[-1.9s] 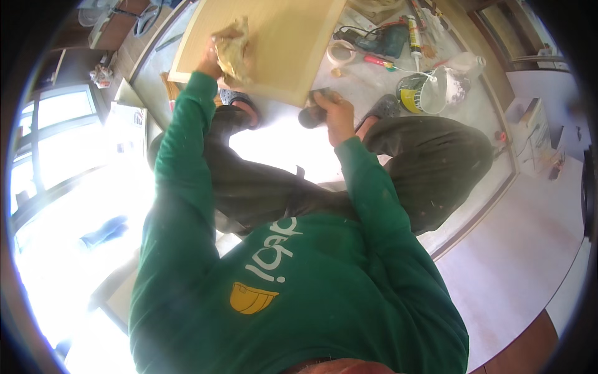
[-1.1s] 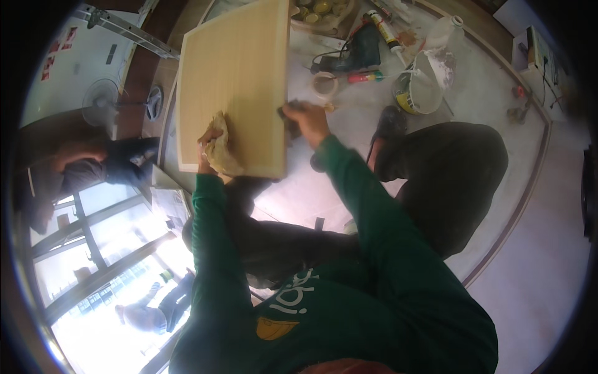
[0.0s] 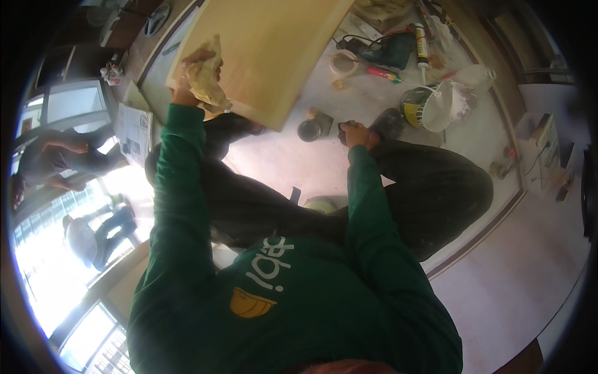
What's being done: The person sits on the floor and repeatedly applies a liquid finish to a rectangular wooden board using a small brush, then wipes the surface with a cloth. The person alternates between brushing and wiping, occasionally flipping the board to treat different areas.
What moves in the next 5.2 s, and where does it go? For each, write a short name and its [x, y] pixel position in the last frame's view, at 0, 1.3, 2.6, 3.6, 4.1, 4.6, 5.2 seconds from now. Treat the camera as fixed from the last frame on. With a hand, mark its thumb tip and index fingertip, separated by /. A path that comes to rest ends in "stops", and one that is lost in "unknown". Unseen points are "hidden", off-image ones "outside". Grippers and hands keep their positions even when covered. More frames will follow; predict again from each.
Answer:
crumpled yellowish cloth: [206, 80] [168, 101] [180, 93] [200, 102] [199, 102] [196, 103] [194, 105]
thin wooden paintbrush: hidden hidden hidden [357, 80] [361, 90] [355, 93] [353, 95]
dark piece of sandpaper: [346, 131] [336, 119] stops
left hand: [207, 54]/[214, 54] [172, 76]/[171, 74] [179, 81]/[182, 70] [191, 85]/[196, 73] [193, 84]/[197, 72] [189, 80]/[194, 78] [189, 73]/[193, 71]
right hand: [340, 124]/[343, 124] [358, 94]/[353, 93] [382, 96]/[375, 93] [360, 77]/[354, 73] [354, 84]/[348, 79] [348, 89]/[341, 83] [345, 90]/[341, 83]

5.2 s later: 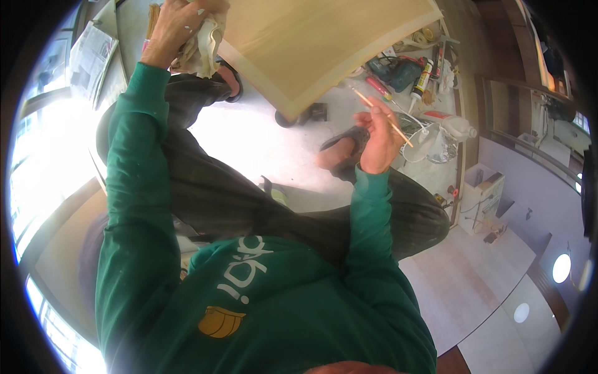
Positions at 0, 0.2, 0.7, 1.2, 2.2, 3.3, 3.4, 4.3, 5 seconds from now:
crumpled yellowish cloth: [204, 45] [202, 45] [202, 40] [207, 33] [216, 28] [174, 67] [172, 69] [173, 69] [174, 61]
thin wooden paintbrush: [381, 116] [386, 110] [379, 115] [380, 123] [346, 90] [352, 135] [351, 135] [356, 142] [368, 134]
left hand: [223, 0]/[227, 1] [216, 7]/[219, 2] [206, 17]/[220, 5] [209, 21]/[224, 7] [214, 22]/[234, 9] [181, 13]/[176, 14] [177, 16]/[171, 15] [184, 8]/[177, 11] [185, 6]/[179, 11]
right hand: [378, 108]/[373, 98] [383, 103]/[377, 93] [374, 107]/[367, 98] [380, 115]/[373, 106] [344, 86]/[341, 85] [357, 133]/[350, 124] [356, 133]/[348, 124] [350, 134]/[345, 123] [361, 122]/[357, 112]

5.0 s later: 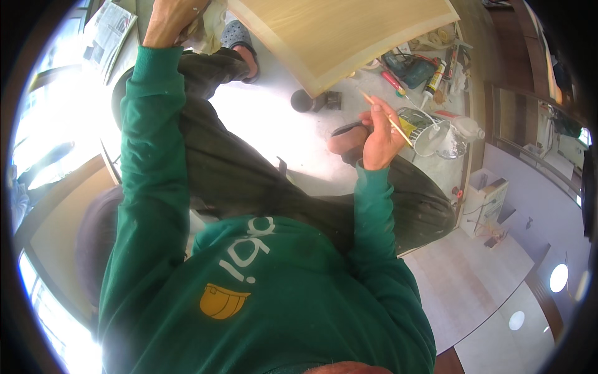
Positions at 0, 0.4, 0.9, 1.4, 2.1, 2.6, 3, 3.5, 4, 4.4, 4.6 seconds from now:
crumpled yellowish cloth: [207, 26] [207, 24] [204, 26] [203, 36] [203, 36] [203, 36] [204, 33] [230, 15] outside stops
thin wooden paintbrush: [386, 118] [398, 108] [389, 112] [358, 127] [357, 125] [345, 133] [361, 127] [413, 120] [362, 80] [363, 86] [365, 90]
right hand: [380, 105]/[377, 96] [391, 97]/[388, 90] [379, 102]/[376, 93] [358, 121]/[354, 112] [350, 121]/[349, 112] [341, 130]/[340, 119] [353, 123]/[351, 113] [405, 109]/[402, 102] [359, 77]/[357, 77] [361, 81]/[358, 80] [370, 90]/[366, 88]

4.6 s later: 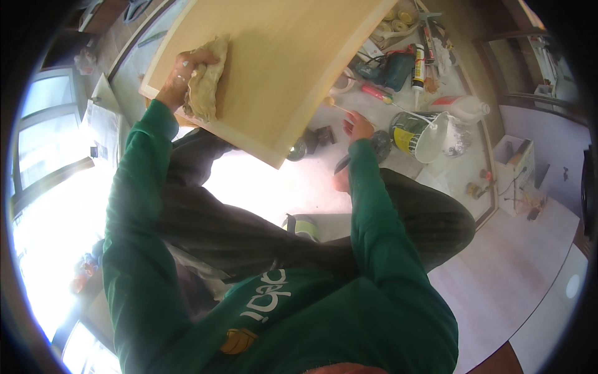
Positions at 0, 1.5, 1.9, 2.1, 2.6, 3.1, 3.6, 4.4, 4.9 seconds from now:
rectangular wooden board: [263, 61] [263, 61] [263, 61] [263, 61] [263, 61] [263, 61] [263, 61] [233, 48] [233, 30]
crumpled yellowish cloth: [206, 79] [213, 78] [214, 77] [216, 77] [214, 79] [216, 78] [205, 96] [186, 99] [184, 107]
thin wooden paintbrush: [353, 114] [388, 94] [398, 78] [387, 106] [388, 99] [399, 88] [332, 120] [301, 123] [334, 139]
left hand: [196, 59]/[213, 61] [213, 66]/[220, 55] [208, 63]/[220, 55] [208, 61]/[222, 54] [213, 61]/[226, 54] [212, 63]/[223, 55] [207, 77]/[208, 70] [169, 68]/[179, 69] [176, 70]/[186, 75]
right hand: [358, 112]/[354, 111] [392, 87]/[386, 82] [399, 74]/[392, 69] [383, 97]/[377, 92] [390, 93]/[383, 88] [418, 91]/[407, 86] [342, 96]/[330, 107] [307, 103]/[304, 113] [343, 113]/[334, 133]

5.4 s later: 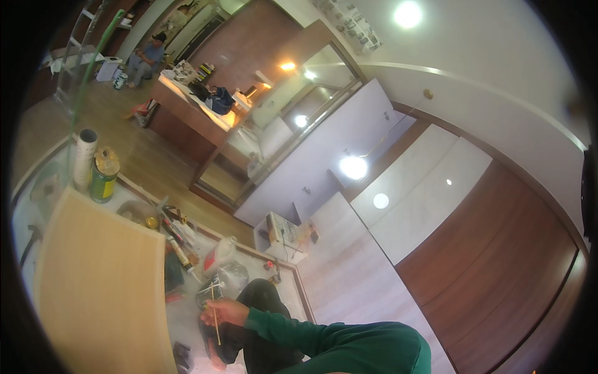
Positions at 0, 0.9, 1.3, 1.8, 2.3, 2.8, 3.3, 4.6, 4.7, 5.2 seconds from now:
rectangular wooden board: [101, 295] [175, 351] [143, 324] [158, 325] [154, 320] stops
crumpled yellowish cloth: hidden [75, 355] [97, 324] [97, 332] [97, 337] [93, 330] [94, 331] stops
thin wooden paintbrush: [215, 316] [209, 303] [199, 303] [173, 318] [168, 319] [188, 295] [187, 277] [188, 289] [188, 284] [190, 295]
left hand: [110, 328]/[118, 333] [61, 331]/[55, 306] [79, 297]/[90, 296] [87, 293]/[93, 301] [82, 303]/[90, 303] [83, 303]/[91, 303] [81, 301]/[91, 302] [83, 301]/[93, 302] stops
right hand: [208, 298]/[212, 313] [219, 290]/[213, 295] [190, 304]/[186, 305] [168, 320]/[166, 319] [166, 319]/[163, 319] [194, 292]/[188, 293] [190, 271]/[183, 271] [188, 283]/[182, 282] [188, 281]/[182, 279] [190, 291]/[183, 291]

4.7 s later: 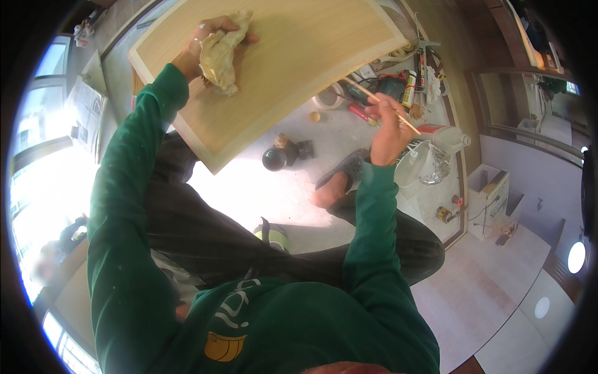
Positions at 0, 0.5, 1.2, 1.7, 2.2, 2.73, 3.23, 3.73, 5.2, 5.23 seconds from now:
thin wooden paintbrush: [382, 105] [370, 114] [383, 101] [368, 120] [330, 122] [336, 128] [388, 111] [411, 83] [427, 76] [427, 76]
right hand: [386, 101]/[381, 94] [374, 109]/[368, 102] [386, 95]/[381, 89] [360, 113]/[356, 112] [326, 120]/[324, 118] [334, 126]/[332, 125] [404, 120]/[395, 114] [420, 80]/[415, 76] [432, 72]/[428, 68] [430, 72]/[426, 69]

